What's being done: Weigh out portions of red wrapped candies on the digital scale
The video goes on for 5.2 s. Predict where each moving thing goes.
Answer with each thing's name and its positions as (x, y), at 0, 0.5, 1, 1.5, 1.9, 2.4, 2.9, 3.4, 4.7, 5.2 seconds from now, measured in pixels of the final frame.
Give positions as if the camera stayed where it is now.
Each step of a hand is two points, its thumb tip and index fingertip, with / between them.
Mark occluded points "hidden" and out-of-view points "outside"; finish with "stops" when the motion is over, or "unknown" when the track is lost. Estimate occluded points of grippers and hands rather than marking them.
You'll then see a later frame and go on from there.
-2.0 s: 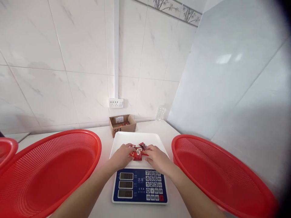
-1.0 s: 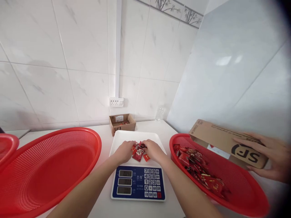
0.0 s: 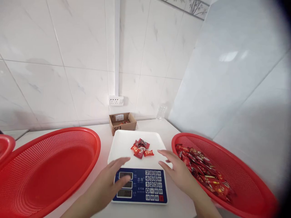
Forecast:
bunch of red wrapped candies: (140, 148) (140, 148) (140, 148) (140, 148) (140, 148) (140, 148) (140, 148) (137, 145) (75, 154) (75, 154)
orange-red wrapped candy: (149, 153) (149, 153) (149, 153) (149, 153) (149, 153) (149, 153) (149, 153) (135, 147) (148, 149) (37, 165)
left hand: (126, 175)/(130, 160) (110, 200)/(111, 197) (108, 200)/(108, 195) (105, 180)/(105, 167) (107, 187)/(107, 172) (106, 189)/(108, 176) (90, 181)/(91, 165) (84, 191)/(88, 176) (89, 190)/(94, 175) unknown
right hand: (160, 160)/(157, 151) (176, 181)/(171, 173) (172, 183)/(168, 175) (166, 180)/(171, 162) (165, 181)/(169, 164) (167, 178)/(168, 164) (146, 162)/(146, 149) (134, 149)/(133, 147) (149, 150)/(144, 149) (123, 143)/(122, 126)

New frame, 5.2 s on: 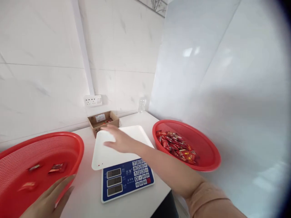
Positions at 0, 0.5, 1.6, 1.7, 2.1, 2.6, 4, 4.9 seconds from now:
square pink-red candy packet: hidden hidden (109, 136) (104, 136) (117, 145) (118, 148) hidden (107, 146)
red and cream patterned candy packet: hidden hidden (124, 146) (125, 145) (130, 140) (129, 138) hidden (127, 146)
long red candy packet: hidden hidden hidden hidden hidden hidden (124, 148) (88, 151)
right hand: (104, 144)/(102, 127) (171, 156)/(166, 139) (122, 139)/(119, 136) (122, 138)/(120, 134) (126, 136)/(127, 132) (126, 131)/(127, 128) (119, 149)/(117, 139) (137, 146)/(135, 138)

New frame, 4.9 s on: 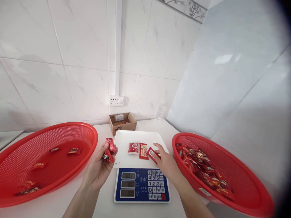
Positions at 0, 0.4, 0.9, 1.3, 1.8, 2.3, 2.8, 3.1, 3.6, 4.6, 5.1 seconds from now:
square pink-red candy packet: (133, 148) (133, 148) (133, 148) (130, 145) (133, 144) (133, 144) (133, 144) (133, 144) (132, 143) (142, 147) (138, 151)
red and cream patterned candy packet: (144, 151) (144, 151) (140, 146) (140, 143) (137, 143) stops
red candy packet with white label: (154, 156) (152, 153) (152, 149) (151, 145) stops
small red and cream candy: hidden hidden hidden hidden (122, 147) (145, 159) (141, 154) (139, 155) (137, 153) stops
long red candy packet: (111, 146) (111, 147) (113, 149) (117, 151) (121, 156) (129, 169) (119, 159) (120, 160) (119, 160) stops
dark red candy packet: (108, 157) (108, 159) (109, 161) (113, 164) (116, 168) (127, 184) (118, 174) (119, 175) (119, 174) stops
left hand: (107, 145)/(110, 142) (108, 146)/(110, 143) (110, 148)/(111, 146) (115, 149)/(115, 147) (122, 154)/(122, 149) (133, 170)/(131, 158) (123, 156)/(119, 149) (124, 157)/(121, 149) (124, 157)/(120, 148) (123, 155)/(119, 148) (122, 156)/(118, 148)
right hand: (155, 153)/(153, 144) (155, 150)/(151, 150) (140, 155)/(134, 146) (134, 156)/(128, 148) (143, 152)/(139, 149) (146, 157)/(142, 156) (144, 158)/(140, 154) (142, 158)/(138, 153) (130, 145)/(131, 138) (143, 153)/(142, 150) (138, 158)/(137, 152)

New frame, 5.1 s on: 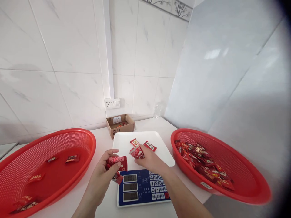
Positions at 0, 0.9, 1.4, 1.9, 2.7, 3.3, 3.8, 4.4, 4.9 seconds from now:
square pink-red candy packet: (137, 153) (148, 157) (162, 151) (150, 162) (155, 178) (151, 178) (167, 171) (176, 173) (161, 205)
long red candy packet: (117, 163) (128, 166) (151, 150) (144, 158) (149, 154) stops
dark red candy packet: (117, 178) (126, 184) (121, 177) (120, 176) (124, 163) (133, 170) (141, 158) (140, 157) (140, 156)
left hand: (120, 159)/(116, 152) (131, 168)/(125, 152) (124, 158)/(121, 150) (119, 154)/(120, 150) (125, 163)/(122, 151) (136, 169)/(135, 166) (140, 159)/(142, 156) (151, 154)/(151, 145) (153, 214)/(153, 197)
right hand: (138, 159)/(136, 154) (139, 162)/(142, 151) (157, 150)/(158, 147) (150, 165)/(144, 161) (145, 184)/(147, 178) (140, 184)/(139, 175) (155, 171)/(154, 167) (162, 172)/(161, 168) (156, 215)/(150, 185)

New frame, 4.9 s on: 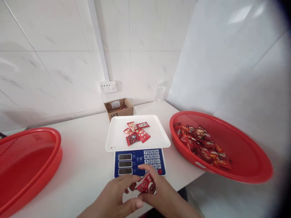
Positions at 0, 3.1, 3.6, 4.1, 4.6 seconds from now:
square pink-red candy packet: (146, 184) (151, 163) (157, 158) (161, 161) (159, 160)
right hand: (143, 191)/(141, 166) (151, 161)/(143, 153) (155, 156)/(150, 148) (159, 159)/(154, 150) (156, 158)/(152, 150)

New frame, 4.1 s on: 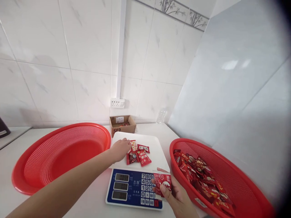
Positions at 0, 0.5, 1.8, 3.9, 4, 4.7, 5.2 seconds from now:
square pink-red candy packet: (162, 184) (161, 182) (163, 181) (138, 152) (134, 152) stops
red and cream patterned candy packet: (133, 145) (133, 145) (133, 144) (77, 164) stops
small red and cream candy: (129, 149) hidden hidden (92, 154) stops
dark red candy packet: (132, 158) (137, 157) (88, 150) stops
left hand: (131, 154)/(131, 149) (137, 160)/(139, 155) (136, 149)/(136, 142) (112, 167)/(114, 158) (118, 169)/(119, 159) unknown
right hand: (161, 181)/(155, 171) (158, 179)/(153, 171) (162, 178)/(156, 171) (139, 149)/(141, 140) (137, 150)/(137, 141) (160, 146)/(158, 139) (181, 170)/(181, 156)

